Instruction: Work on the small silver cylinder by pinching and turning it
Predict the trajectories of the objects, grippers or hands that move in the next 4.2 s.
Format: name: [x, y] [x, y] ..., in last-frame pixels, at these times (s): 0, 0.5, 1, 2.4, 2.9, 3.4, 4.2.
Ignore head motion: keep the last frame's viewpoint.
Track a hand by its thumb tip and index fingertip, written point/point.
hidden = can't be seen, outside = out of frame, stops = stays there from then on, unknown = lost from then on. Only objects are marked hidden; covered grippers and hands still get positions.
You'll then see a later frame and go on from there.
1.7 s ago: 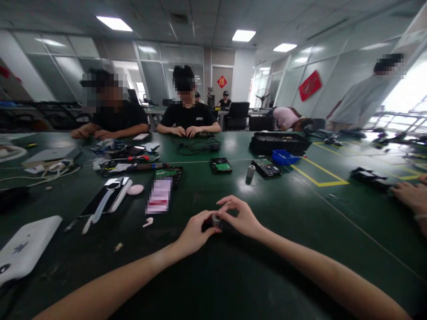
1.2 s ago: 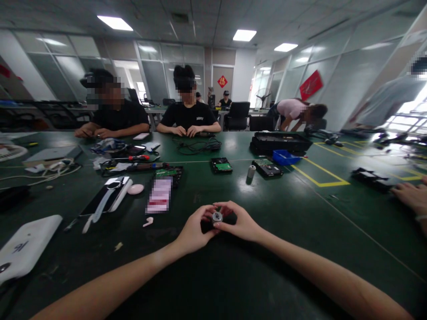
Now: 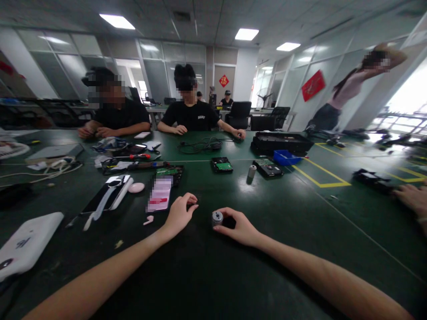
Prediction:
left hand: [196, 206]/[197, 202] [218, 214]/[215, 211] [220, 214]/[218, 209] [193, 201]/[192, 200] [219, 212]/[217, 209] [220, 219]/[218, 205] [221, 229]/[224, 214]
right hand: [216, 231]/[214, 216] [217, 230]/[215, 216] [217, 230]/[215, 217] [217, 230]/[215, 215] [217, 229]/[215, 216] [220, 227]/[220, 207] [220, 217]/[219, 212]

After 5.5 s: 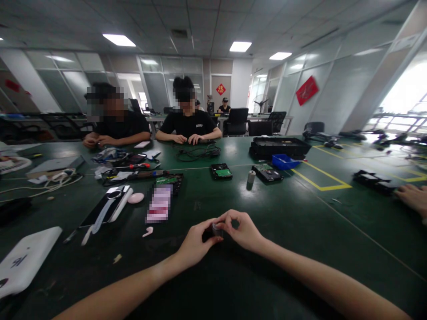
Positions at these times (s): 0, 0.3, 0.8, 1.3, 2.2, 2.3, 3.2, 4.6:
left hand: [222, 238]/[224, 219] [221, 238]/[223, 218] [221, 238]/[224, 219] [221, 237]/[223, 220] [221, 239]/[223, 222] [222, 239]/[224, 223] [217, 227]/[225, 224] [217, 220]/[212, 217]
right hand: [220, 225]/[229, 232] [220, 223]/[228, 230] [218, 226]/[227, 225] [244, 208]/[257, 210] [220, 217]/[234, 222] [223, 213]/[234, 217] [215, 241]/[213, 222] [216, 239]/[213, 223]

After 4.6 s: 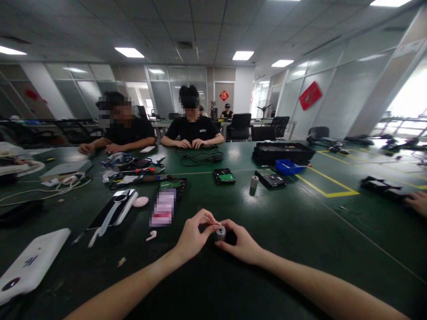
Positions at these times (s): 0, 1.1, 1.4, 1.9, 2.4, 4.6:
left hand: [219, 227]/[215, 224] [223, 233]/[221, 227] [221, 233]/[222, 223] [224, 235]/[220, 223] [194, 214]/[192, 214] [198, 217]/[198, 212]
right hand: [218, 246]/[216, 230] [217, 247]/[214, 230] [217, 247]/[213, 227] [217, 247]/[215, 229] [222, 234]/[220, 220] unknown

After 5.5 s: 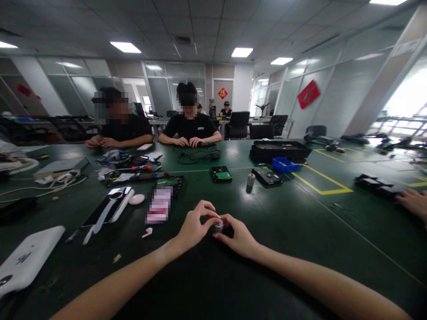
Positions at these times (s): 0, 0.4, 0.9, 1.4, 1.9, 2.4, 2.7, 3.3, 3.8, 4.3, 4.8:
left hand: [219, 219]/[216, 214] [219, 225]/[218, 215] [222, 238]/[219, 218] [223, 238]/[221, 223] stops
right hand: [216, 237]/[215, 223] [218, 237]/[217, 217] [228, 224]/[227, 213] [234, 203]/[241, 203] [241, 209]/[253, 213] [218, 222]/[230, 227] [218, 222]/[230, 227] [221, 217]/[231, 218] [244, 221]/[243, 212] [222, 220]/[217, 218] [216, 223]/[214, 222]

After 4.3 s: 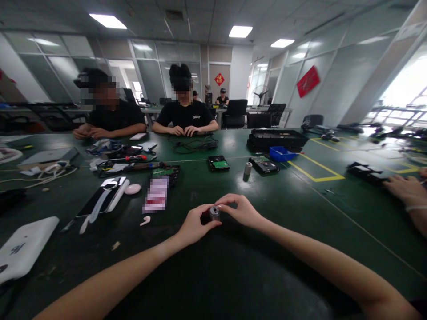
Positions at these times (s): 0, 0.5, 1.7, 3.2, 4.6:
right hand: [220, 207]/[215, 206] [214, 210]/[212, 210] [239, 196]/[247, 199] [219, 200]/[227, 201] [220, 206]/[217, 205]

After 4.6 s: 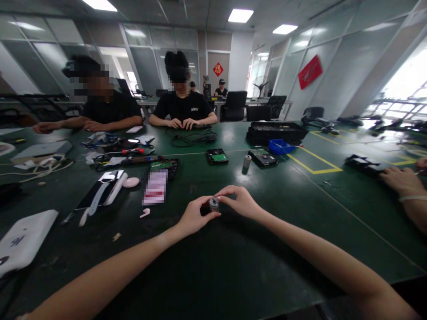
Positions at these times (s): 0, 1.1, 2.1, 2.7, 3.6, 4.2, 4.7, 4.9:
left hand: [219, 215]/[218, 200] [219, 214]/[218, 205] [219, 214]/[215, 208] [219, 215]/[219, 203] [220, 215]/[220, 201] [219, 214]/[216, 208] [219, 215]/[219, 203] [219, 215]/[217, 205]
right hand: [219, 198]/[216, 197] [217, 196]/[224, 192] [215, 200]/[229, 204] [220, 190]/[227, 188] [241, 191]/[255, 192] [214, 200]/[231, 203] [218, 191]/[229, 195] [212, 202]/[224, 201]

